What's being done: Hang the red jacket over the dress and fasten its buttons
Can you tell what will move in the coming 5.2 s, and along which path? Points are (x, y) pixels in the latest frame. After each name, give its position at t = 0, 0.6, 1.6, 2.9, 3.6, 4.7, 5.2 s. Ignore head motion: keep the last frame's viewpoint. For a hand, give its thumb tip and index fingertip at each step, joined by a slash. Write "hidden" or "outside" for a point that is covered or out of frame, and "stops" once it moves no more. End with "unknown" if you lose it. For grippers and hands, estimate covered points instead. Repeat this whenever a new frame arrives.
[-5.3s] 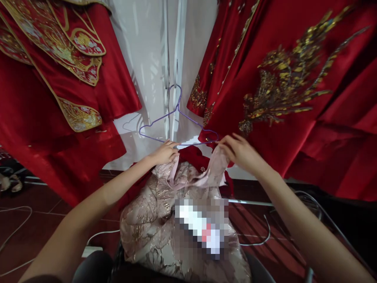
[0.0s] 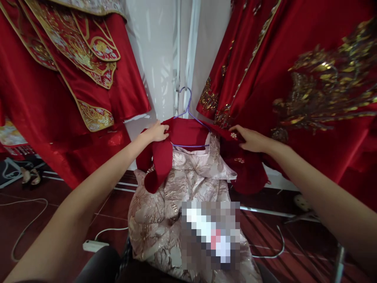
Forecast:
short red jacket with floral buttons: (184, 140) (184, 147) (185, 154) (186, 154) (187, 153) (184, 153) (183, 154)
left hand: (169, 135)/(167, 134) (171, 134)/(169, 131) (182, 157)/(185, 153) (184, 151)/(185, 151) (172, 150)/(184, 158) (165, 162)/(165, 157) (164, 161)/(165, 157)
right hand: (241, 143)/(231, 132) (193, 151)/(193, 144) (192, 152)/(191, 149) (194, 171)/(193, 155) (195, 161)/(198, 154) (170, 160)/(169, 155) (169, 158)/(168, 153)

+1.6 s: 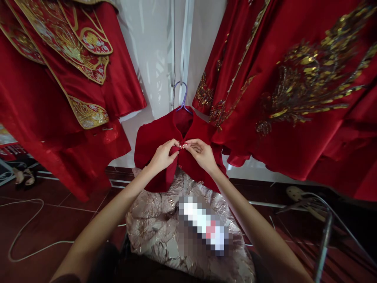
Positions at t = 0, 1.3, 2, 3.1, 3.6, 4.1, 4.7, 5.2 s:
left hand: (177, 153)/(180, 148) (179, 147)/(180, 147) (167, 146)/(179, 153) (160, 158)/(161, 153) (159, 157)/(160, 153) (158, 158)/(159, 155) (156, 174)/(153, 160) (168, 175)/(165, 168)
right hand: (187, 147)/(186, 144) (190, 166)/(188, 150) (189, 156)/(193, 149) (166, 156)/(164, 151) (165, 154)/(163, 149) (170, 156)/(166, 153) (188, 182)/(183, 183) (186, 176)/(184, 169)

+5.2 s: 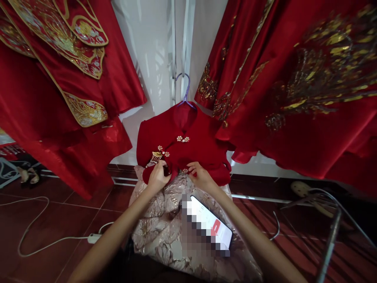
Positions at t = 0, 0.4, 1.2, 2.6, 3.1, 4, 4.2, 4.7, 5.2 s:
left hand: (171, 173)/(168, 166) (160, 166)/(162, 163) (173, 179)/(174, 172) (177, 177)/(176, 176) (176, 178)/(176, 177) (177, 178)/(177, 175) (177, 177)/(176, 177) (177, 176)/(176, 176) (162, 151)/(163, 153)
right hand: (190, 174)/(188, 167) (188, 173)/(190, 170) (180, 174)/(181, 175) (179, 173)/(180, 171) (180, 174)/(180, 171) (184, 177)/(184, 170) (184, 176)/(184, 173) (182, 176)/(180, 172) (185, 175)/(183, 174)

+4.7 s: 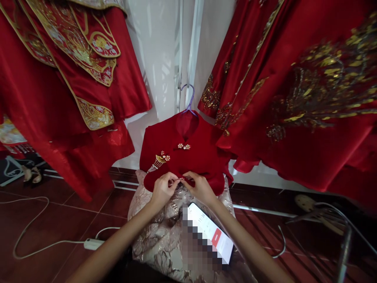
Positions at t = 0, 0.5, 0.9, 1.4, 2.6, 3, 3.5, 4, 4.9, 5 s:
pale pink brocade dress: (179, 217) (179, 217) (179, 217) (179, 217) (179, 217) (179, 217) (179, 217) (179, 217) (190, 198) (190, 199)
short red jacket with floral buttons: (185, 153) (183, 155) (184, 155) (185, 155) (188, 155) (189, 156) (190, 156) (188, 140) (148, 172) (143, 177)
left hand: (180, 181)/(178, 181) (165, 156)/(166, 158) (167, 156)/(167, 158) (182, 155)/(181, 154) (193, 150)/(190, 147) (191, 151)/(192, 151) (189, 147)/(191, 147) (161, 141)/(160, 121) unknown
right hand: (184, 181)/(183, 178) (187, 181)/(186, 180) (186, 182)/(185, 181) (192, 188)/(193, 186) (200, 191)/(197, 188) (200, 191)/(197, 188) (194, 144)/(195, 141) (195, 136)/(210, 135) (234, 125)/(231, 132) (233, 125)/(230, 130)

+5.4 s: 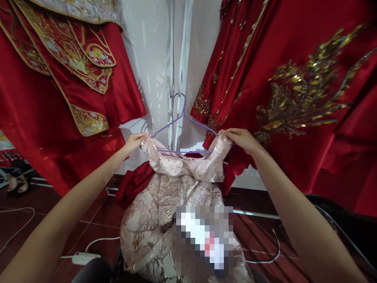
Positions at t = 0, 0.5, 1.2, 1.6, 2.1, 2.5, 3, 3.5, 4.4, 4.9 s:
pale pink brocade dress: (178, 204) (175, 216) (174, 216) (175, 215) (179, 211) stops
short red jacket with floral buttons: (135, 183) (135, 183) (135, 183) (135, 183) (135, 183) (135, 183) (135, 183) (134, 180) (150, 158) (161, 152)
purple wire hanger: (183, 133) (183, 133) (183, 133) (183, 133) (185, 133) (184, 133) (183, 132) (182, 133) (180, 133) (182, 120)
left hand: (149, 137)/(150, 139) (165, 154)/(166, 156) (178, 158)/(178, 162) (187, 161)/(189, 166) (142, 146)/(143, 146) (141, 142)/(143, 142) (143, 153)/(144, 149) (141, 172)/(141, 171) (168, 118)/(165, 119) (164, 137)/(158, 137)
right hand: (222, 131)/(222, 136) (215, 169)/(218, 173) (238, 146)/(237, 147) (226, 132)/(225, 134) (216, 128)/(216, 130) (214, 129)/(217, 131) (211, 131)/(214, 135) (212, 131)/(215, 135) (210, 134)/(210, 139) (193, 136)/(197, 138)

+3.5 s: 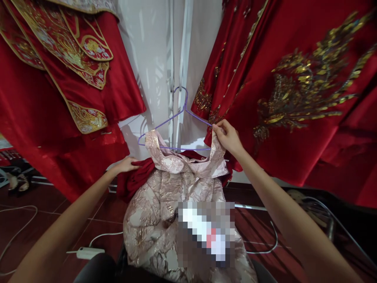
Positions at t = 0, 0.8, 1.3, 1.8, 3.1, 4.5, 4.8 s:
pale pink brocade dress: (178, 204) (178, 206) (177, 217) stops
short red jacket with floral buttons: (135, 177) (152, 154) (164, 148) (176, 140) (180, 145) (184, 155) (183, 154)
purple wire hanger: (184, 128) (183, 127) (184, 113) stops
left hand: (142, 168)/(142, 167) (169, 113)/(166, 114) (165, 133)/(159, 133) (163, 135)/(156, 135) (165, 143)/(160, 140) (178, 154)/(178, 152) (182, 154)/(181, 153)
right hand: (214, 126)/(217, 130) (212, 128)/(212, 134) (195, 131)/(198, 134) unknown

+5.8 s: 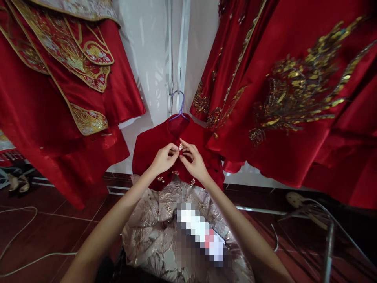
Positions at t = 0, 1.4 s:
left hand: (178, 154)/(180, 153) (161, 166)/(160, 162)
right hand: (181, 158)/(182, 141) (171, 164)/(167, 163)

